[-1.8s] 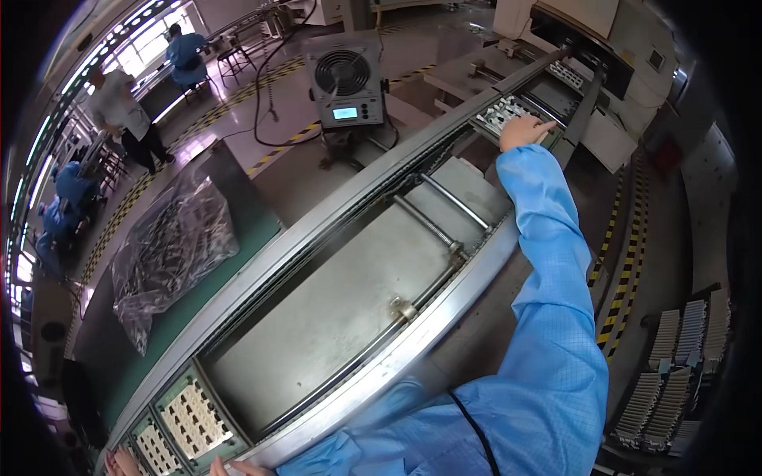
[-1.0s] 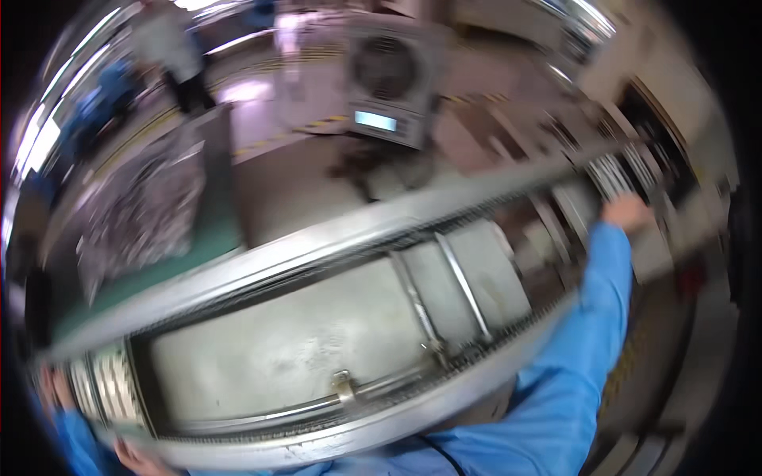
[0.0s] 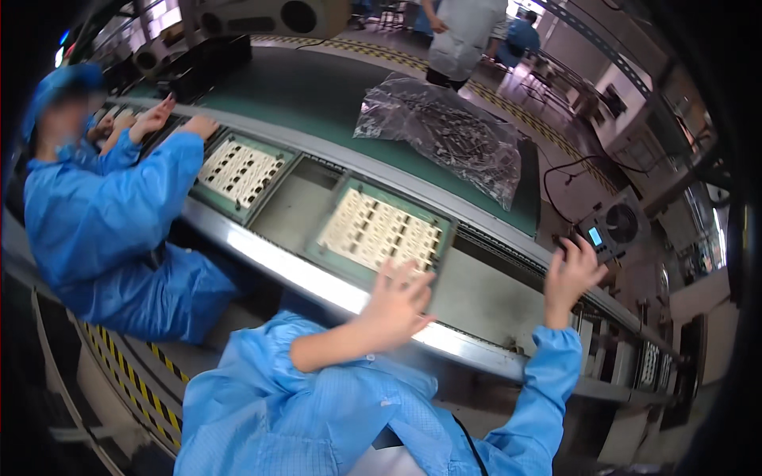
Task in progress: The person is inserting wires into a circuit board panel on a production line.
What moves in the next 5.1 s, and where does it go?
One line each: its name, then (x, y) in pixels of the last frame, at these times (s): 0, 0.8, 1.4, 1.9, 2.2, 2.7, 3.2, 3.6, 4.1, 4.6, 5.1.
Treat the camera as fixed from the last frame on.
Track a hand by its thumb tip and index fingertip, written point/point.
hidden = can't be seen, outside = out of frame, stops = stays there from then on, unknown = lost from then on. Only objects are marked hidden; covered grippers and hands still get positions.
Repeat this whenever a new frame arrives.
green carrier tray with cream circuit panel: (381, 233) (413, 259) stops
short wire with white connectors: hidden hidden (480, 209) (479, 224) (490, 233) (480, 211) (442, 191) (424, 202) stops
short wire with white connectors: hidden hidden hidden hidden hidden hidden (395, 142) (397, 173) (398, 177) (401, 193) (402, 193)
left hand: (429, 320)/(425, 294) (386, 183)/(382, 181) (395, 138)/(402, 131) (439, 133)/(438, 130) (448, 137)/(448, 132) (443, 105)/(444, 105) (388, 167)/(389, 162) (388, 194)/(390, 189) (389, 184)/(390, 180) (382, 210)/(383, 210) (380, 215)/(383, 216)
right hand: (561, 250)/(566, 242) (434, 153)/(438, 150) (483, 199)/(483, 179) (500, 216)/(495, 213) (507, 215)/(504, 212) (500, 221)/(500, 213) (444, 214)/(448, 210) (425, 233)/(426, 231) (425, 233)/(426, 233) (494, 252)/(496, 253) (498, 262)/(499, 270)

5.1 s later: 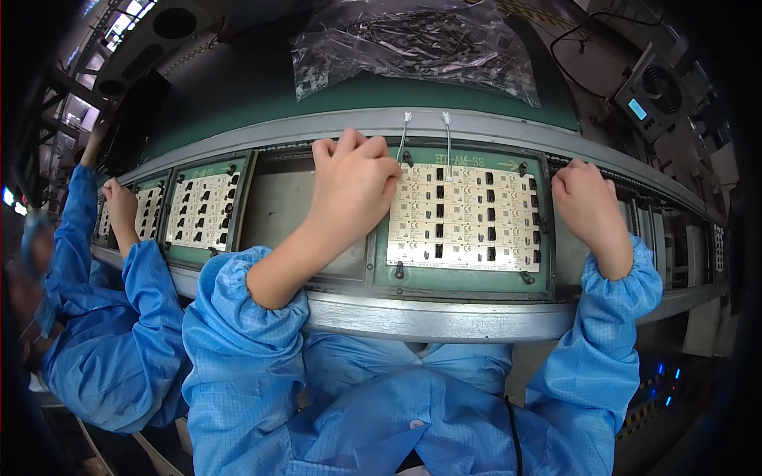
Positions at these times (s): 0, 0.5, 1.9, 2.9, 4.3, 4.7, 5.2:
short wire with white connectors: (402, 139) (396, 138) hidden (364, 143) stops
short wire with white connectors: hidden hidden (381, 23) (453, 59) (446, 143) (451, 142) (455, 139)
short wire with white connectors: hidden hidden hidden (340, 64) (351, 124) (351, 116) (344, 133)
left hand: (388, 180)/(391, 179) (389, 164)/(381, 163) (395, 100)/(372, 59) (322, 75)/(324, 68) (325, 126)/(335, 112) (330, 124)/(339, 113) (335, 168)/(337, 161)
right hand: (558, 181)/(561, 189) (543, 195)/(536, 191) (398, 39)/(392, 37) (491, 43)/(490, 36) (473, 180)/(472, 176) (474, 181)/(471, 176) (426, 68)/(425, 63)

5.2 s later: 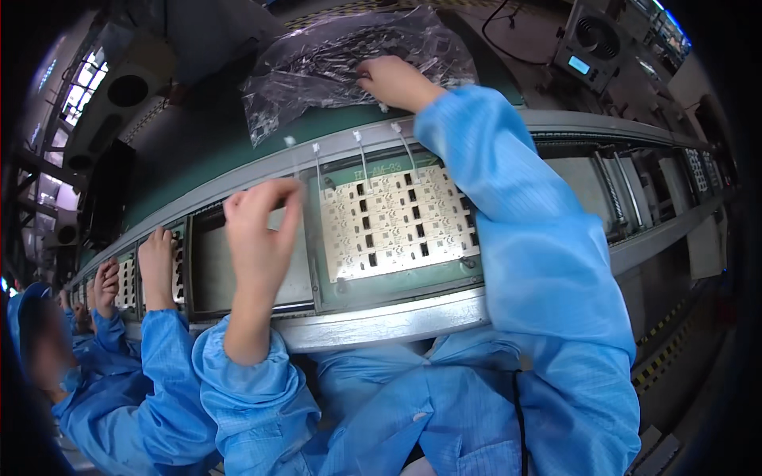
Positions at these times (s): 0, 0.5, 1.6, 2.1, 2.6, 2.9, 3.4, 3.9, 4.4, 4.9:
clear plastic bag of wires: (351, 67) (351, 67) (351, 67) (351, 67) (351, 67) (351, 67) (351, 67) (351, 67) (324, 73) (325, 83)
short wire with white connectors: (294, 164) (319, 184) stops
short wire with white connectors: hidden (418, 71) (420, 140) (433, 137) (393, 131) (373, 138) (359, 173) (342, 173) stops
short wire with white connectors: hidden hidden hidden hidden hidden hidden hidden (232, 153) (217, 172) (233, 165)
left hand: (295, 199)/(295, 192) (320, 224)/(318, 220) (317, 87)/(323, 78) (346, 101)/(348, 95) (356, 109)/(358, 104) (352, 110)/(352, 103) (318, 51)/(320, 49) (230, 157)/(233, 142) (223, 174)/(215, 177) (234, 177)/(232, 182)
right hand: (362, 82)/(361, 78) (407, 41)/(397, 29) (432, 148)/(428, 149) (435, 148)/(435, 148) (410, 158)/(412, 154) (391, 160)/(394, 155) (388, 200)/(389, 195) (388, 191)/(372, 184) (260, 110)/(248, 96) (270, 124)/(257, 114)

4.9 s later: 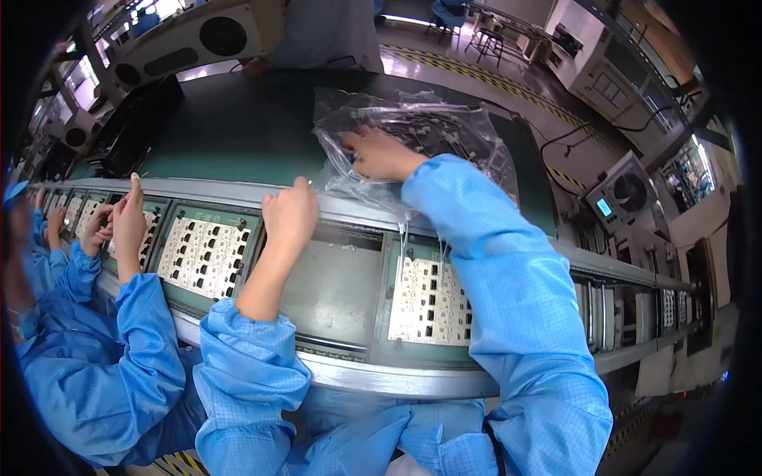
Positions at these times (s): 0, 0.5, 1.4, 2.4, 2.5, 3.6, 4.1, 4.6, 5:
clear plastic bag of wires: (417, 149) (398, 144) (409, 152) (423, 144) (423, 144) (427, 145) (414, 149) (434, 161) (434, 161)
short wire with white connectors: (310, 182) (296, 178) (303, 182) (320, 184) (320, 183) (346, 183) (388, 229) (377, 251) (395, 247)
short wire with white connectors: hidden hidden hidden hidden hidden hidden hidden (523, 188) (483, 262)
left hand: (307, 194)/(301, 197) (299, 184)/(293, 188) (298, 193)/(294, 197) (313, 193)/(310, 200) (312, 193)/(309, 200) (350, 192)/(346, 181) (391, 237)/(397, 226) (396, 256)/(405, 242) (395, 267)/(393, 261)
right hand: (356, 160)/(346, 142) (410, 125)/(407, 113) (423, 172)/(446, 144) (463, 155)/(467, 129) (465, 155)/(469, 130) (460, 178)/(453, 147) (472, 145)/(473, 139) (533, 196)/(535, 188) (481, 288)/(481, 283)

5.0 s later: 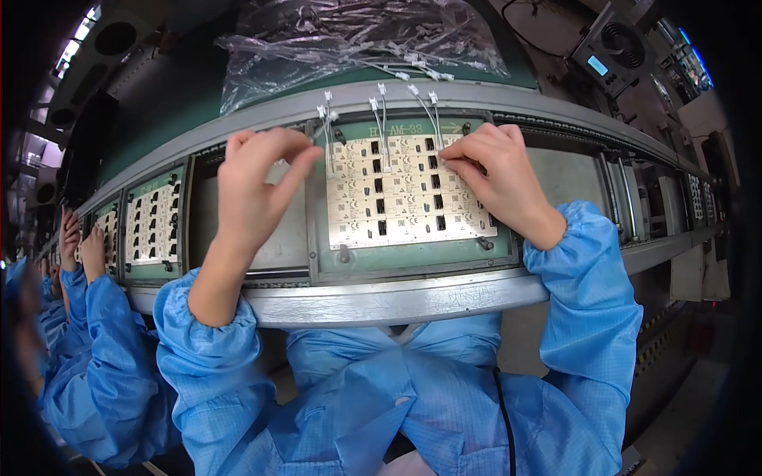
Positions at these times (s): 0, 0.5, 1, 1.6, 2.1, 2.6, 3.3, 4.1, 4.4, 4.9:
short wire with white connectors: (312, 134) (326, 123) (318, 138) (333, 151) (335, 151) (342, 154) stops
short wire with white connectors: hidden hidden hidden hidden (505, 103) (499, 98) (470, 99) (406, 151) (395, 144) (401, 142)
short wire with white connectors: hidden hidden hidden hidden hidden hidden hidden (269, 74) (276, 75) (292, 77)
left hand: (314, 157)/(306, 150) (308, 154)/(303, 141) (323, 183)/(321, 177) (326, 198)/(327, 192) (324, 201)/(324, 194) (352, 86)/(354, 77) (387, 1)/outside (270, 81)/(271, 77) (276, 77)/(283, 70) (278, 87)/(272, 85)
right hand: (453, 161)/(450, 155) (460, 171)/(457, 167) (463, 119)/(452, 110) (402, 58)/(382, 42) (488, 70)/(472, 47) (511, 101)/(517, 96) (496, 125)/(497, 126) (424, 180)/(422, 175) (425, 179)/(425, 174) (431, 183)/(430, 179)

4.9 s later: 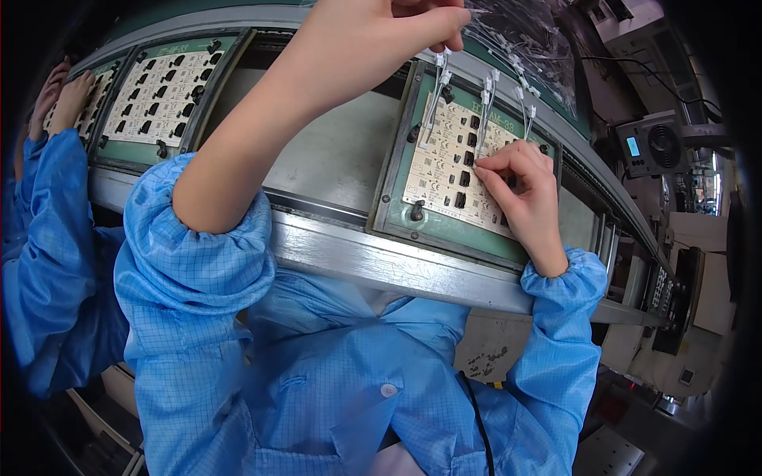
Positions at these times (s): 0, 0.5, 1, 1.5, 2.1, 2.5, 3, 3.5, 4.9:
short wire with white connectors: (474, 14) (467, 20) outside (433, 110) (426, 115) (411, 116) (416, 117) (426, 132) (426, 132)
short wire with white connectors: hidden hidden hidden hidden hidden (569, 98) (578, 112) (575, 146) (518, 148)
left hand: (472, 14)/(460, 6) (466, 22)/(459, 12) (434, 53)/(444, 46) (406, 164)/(425, 160) (392, 157)/(401, 150) (389, 168)/(395, 162) (386, 164)/(395, 158) (453, 81)/(460, 78) (471, 22)/(468, 15)
right hand: (485, 172)/(486, 168) (490, 170)/(487, 164) (503, 162)/(494, 145) (473, 39)/(475, 31) (556, 31)/(547, 17) (601, 90)/(592, 80) (612, 132)/(603, 116) (605, 179)/(591, 158) (516, 190)/(519, 187)

